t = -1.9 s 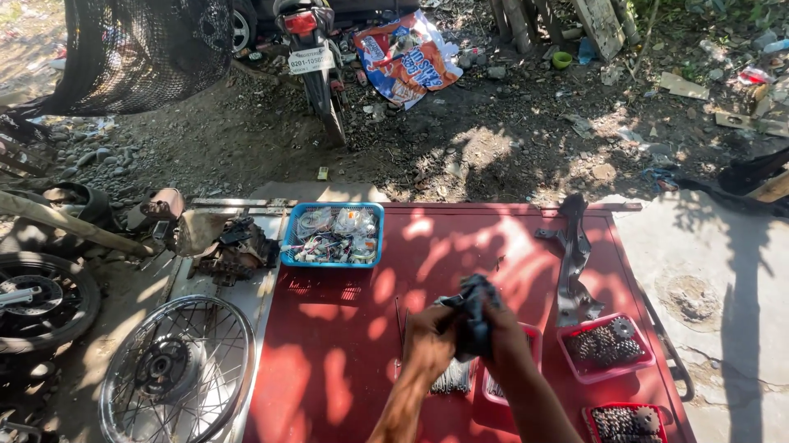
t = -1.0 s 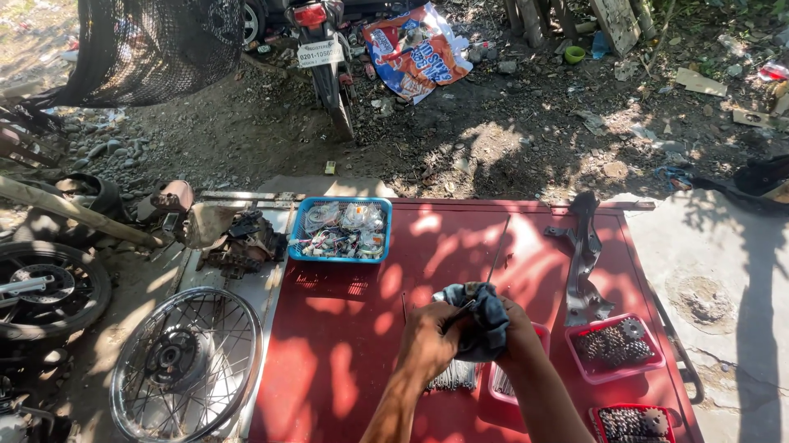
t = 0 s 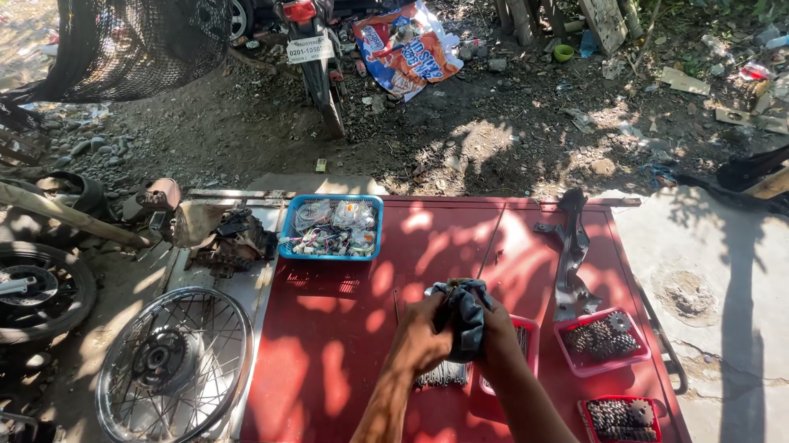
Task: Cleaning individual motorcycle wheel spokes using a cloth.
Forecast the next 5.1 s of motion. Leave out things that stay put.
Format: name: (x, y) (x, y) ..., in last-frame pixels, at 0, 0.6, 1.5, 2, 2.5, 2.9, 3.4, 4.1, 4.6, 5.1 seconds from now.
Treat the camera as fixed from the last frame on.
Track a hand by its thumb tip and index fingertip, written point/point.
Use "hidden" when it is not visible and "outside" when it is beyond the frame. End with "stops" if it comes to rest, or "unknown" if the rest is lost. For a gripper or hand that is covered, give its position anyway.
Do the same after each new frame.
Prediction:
blue-grey cloth rag: (464, 314) (507, 304) (507, 301) (501, 305) (498, 299) (492, 302) (483, 301) (448, 315) (452, 310) (475, 316)
pair of metal wheel spokes: (472, 314) (465, 298) (471, 330) (476, 327) (475, 322) (466, 317) (460, 317) (405, 283) (391, 283) (419, 286)
left hand: (460, 327)/(459, 304) (436, 303)/(435, 312) (475, 344)/(468, 338) (485, 332)/(477, 326) (482, 327)/(474, 332) (461, 327)/(464, 337) (456, 327)/(458, 334) (417, 294)/(428, 290) (407, 287)/(413, 288) (431, 295)/(427, 283)
right hand: (469, 303)/(456, 298) (528, 281)/(520, 273) (514, 284)/(506, 277) (512, 285)/(504, 281) (514, 285)/(504, 272) (505, 286)/(496, 274) (502, 282)/(491, 269) (449, 316)/(439, 295) (448, 320)/(450, 306) (480, 313)/(467, 283)

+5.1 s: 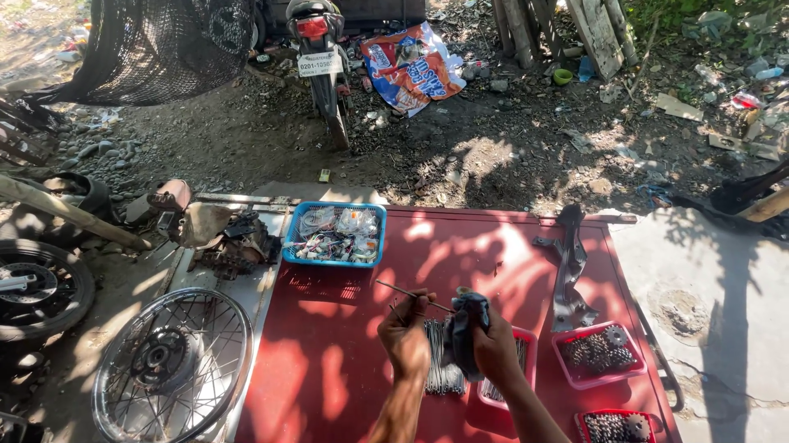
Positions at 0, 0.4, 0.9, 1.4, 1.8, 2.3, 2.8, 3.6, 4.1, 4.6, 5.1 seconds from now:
blue-grey cloth rag: (467, 327) (481, 323) (476, 341) (488, 328) (456, 349) (476, 313) (499, 302) (466, 311) (460, 312) (481, 321) (488, 319)
pair of metal wheel spokes: (414, 295) (431, 306) (418, 287) (432, 312) (434, 276) (433, 310) (466, 315) (457, 330) (454, 327) (449, 312) (433, 303)
left hand: (425, 305)/(422, 293) (436, 310)/(438, 301) (419, 289)/(431, 283) (449, 311)/(454, 303) (446, 298)/(446, 290) (440, 302)/(446, 317) (460, 317)/(455, 340) (460, 324)/(456, 323) (458, 317)/(462, 327) (433, 300)/(439, 304) (421, 308)/(426, 318)
right hand: (473, 324)/(461, 295) (492, 302)/(492, 287) (478, 323)/(470, 300) (496, 302)/(480, 292) (454, 333)/(443, 309) (502, 294)/(486, 289) (524, 289)/(513, 278) (481, 308)/(468, 305) (479, 313)/(460, 307) (506, 310)/(494, 300) (518, 318)/(504, 307)

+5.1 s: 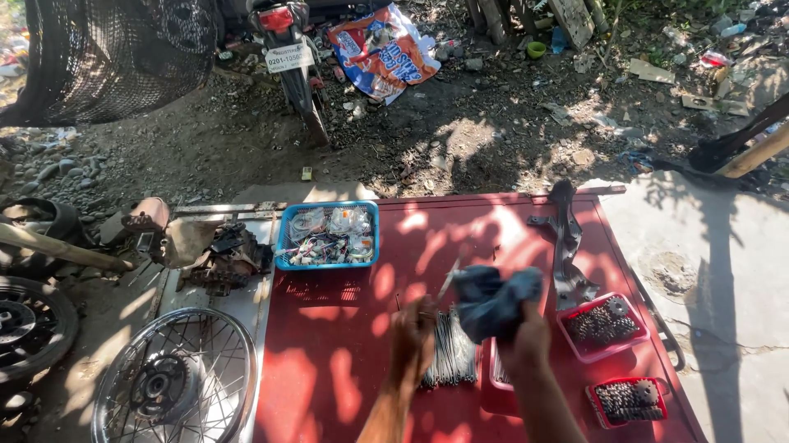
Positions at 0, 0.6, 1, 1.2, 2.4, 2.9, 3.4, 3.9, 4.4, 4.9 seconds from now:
blue-grey cloth rag: (496, 300) (484, 311) (526, 304) (546, 304) (532, 358) (532, 337) (528, 338) (526, 317) (517, 322) (509, 295)
pair of metal wheel spokes: (441, 293) (466, 332) (508, 325) (525, 315) (502, 324) hidden hidden hidden hidden hidden
pair of metal wheel spokes: hidden hidden hidden hidden hidden hidden hidden (516, 318) (538, 272) (498, 306)
left hand: (430, 300)/(435, 309) (473, 331)/(475, 334) (497, 324)/(491, 345) (501, 314)/(497, 345) (511, 333)/(512, 350) (498, 322)/(489, 324) (477, 289)/(493, 290) (502, 315)/(507, 319) (506, 333)/(507, 318) (489, 314)/(490, 307)
right hand: (525, 296)/(509, 286) (501, 307)/(491, 322) (546, 292)/(555, 273) (565, 302)/(568, 280) (519, 331)/(519, 339) (519, 314)/(518, 319) (515, 321)/(505, 317) (530, 286)/(527, 285) (525, 284)/(521, 290) (546, 278)/(522, 271)

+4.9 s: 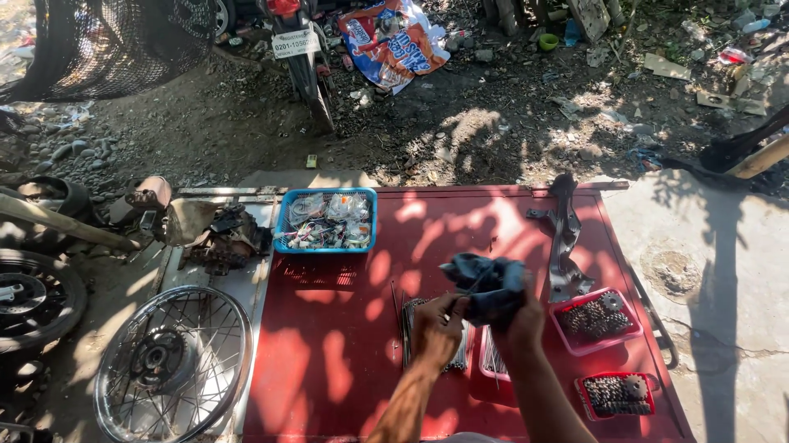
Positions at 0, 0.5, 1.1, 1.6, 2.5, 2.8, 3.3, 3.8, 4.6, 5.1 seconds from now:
blue-grey cloth rag: (488, 287) (510, 276) (572, 272) (519, 286) (549, 281) (529, 284) (553, 273) (550, 282) (502, 298) (560, 289)
pair of metal wheel spokes: (475, 297) (484, 304) (485, 307) (496, 306) (509, 304) (504, 304) (523, 301) (508, 299) (488, 308) (477, 314)
left hand: (465, 304)/(467, 297) (490, 306)/(487, 320) (471, 292)/(474, 312) (495, 302)/(493, 321) (494, 306)/(489, 334) (496, 303)/(490, 333) (505, 315)/(496, 318) (476, 317)/(497, 308) (511, 320)/(502, 316) (471, 316)/(475, 313)
right hand: (526, 272)/(503, 264) (541, 263)/(535, 253) (613, 269)/(595, 266) (554, 273)/(540, 272) (587, 269)/(572, 269) (568, 274)/(557, 263) (587, 269)/(577, 263) (579, 264)/(564, 268) (522, 291)/(513, 297) (588, 278)/(574, 273)

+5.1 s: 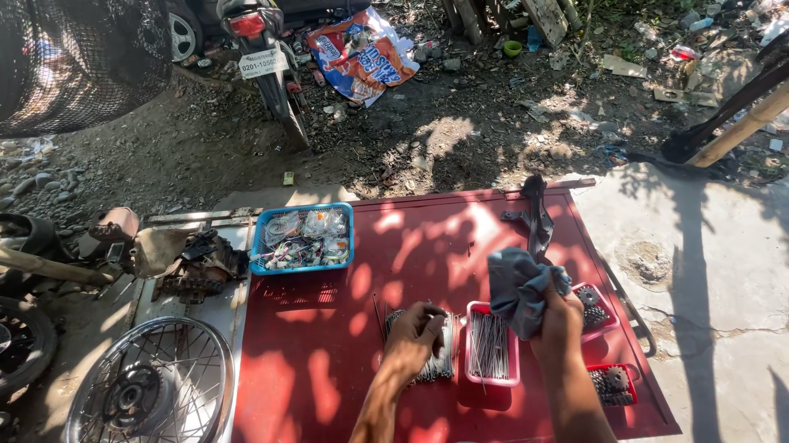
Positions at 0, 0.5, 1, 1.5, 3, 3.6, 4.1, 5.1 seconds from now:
blue-grey cloth rag: (524, 289) (434, 357) (452, 331) (435, 357) (530, 365) (504, 356) (483, 387) (463, 356)
pair of metal wheel spokes: (445, 319) (399, 287) (390, 376) (383, 360) (457, 310) (485, 324) hidden hidden
pink basket of spokes: (492, 345) (492, 345) (492, 345) (492, 345) (492, 345) (492, 345) (492, 345) (476, 341)
left hand: (440, 321)/(444, 318) (417, 313)/(419, 305) (411, 357)/(413, 357) (395, 358)/(397, 351) (471, 323)/(472, 312) (494, 340)/(498, 345) (464, 360)/(462, 366) (463, 347)/(457, 345)
right hand: (549, 276)/(536, 272) (445, 332)/(436, 316) (479, 310)/(468, 303) (452, 327)/(437, 327) (527, 355)/(512, 347) (497, 362)/(487, 350) (473, 371)/(483, 382) (456, 351)/(457, 356)

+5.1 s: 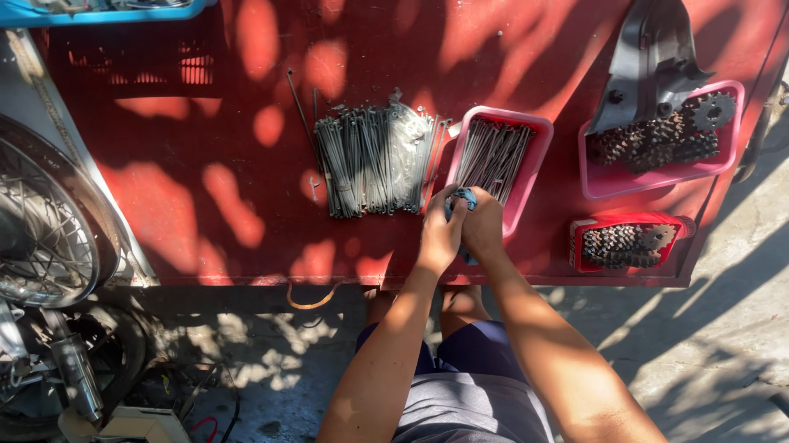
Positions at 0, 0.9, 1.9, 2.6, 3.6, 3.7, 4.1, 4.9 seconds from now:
blue-grey cloth rag: (461, 204) (417, 225) (451, 192) (518, 259) (530, 366) (504, 365) (428, 371) (453, 364)
pair of metal wheel spokes: hidden (397, 164) (376, 149) (372, 293) outside outside outside outside
pink basket of spokes: (493, 170) (511, 174) stops
left hand: (464, 199)/(457, 183) (399, 186)/(400, 171) (385, 183)/(400, 185) (371, 353)/(416, 344) outside outside outside outside
right hand: (453, 197)/(453, 199) (400, 197)/(402, 175) (484, 158)/(481, 181) (627, 235)/(612, 211) (627, 375)/(600, 335) (599, 373)/(562, 333) (536, 383)/(451, 327) (469, 370)/(448, 371)

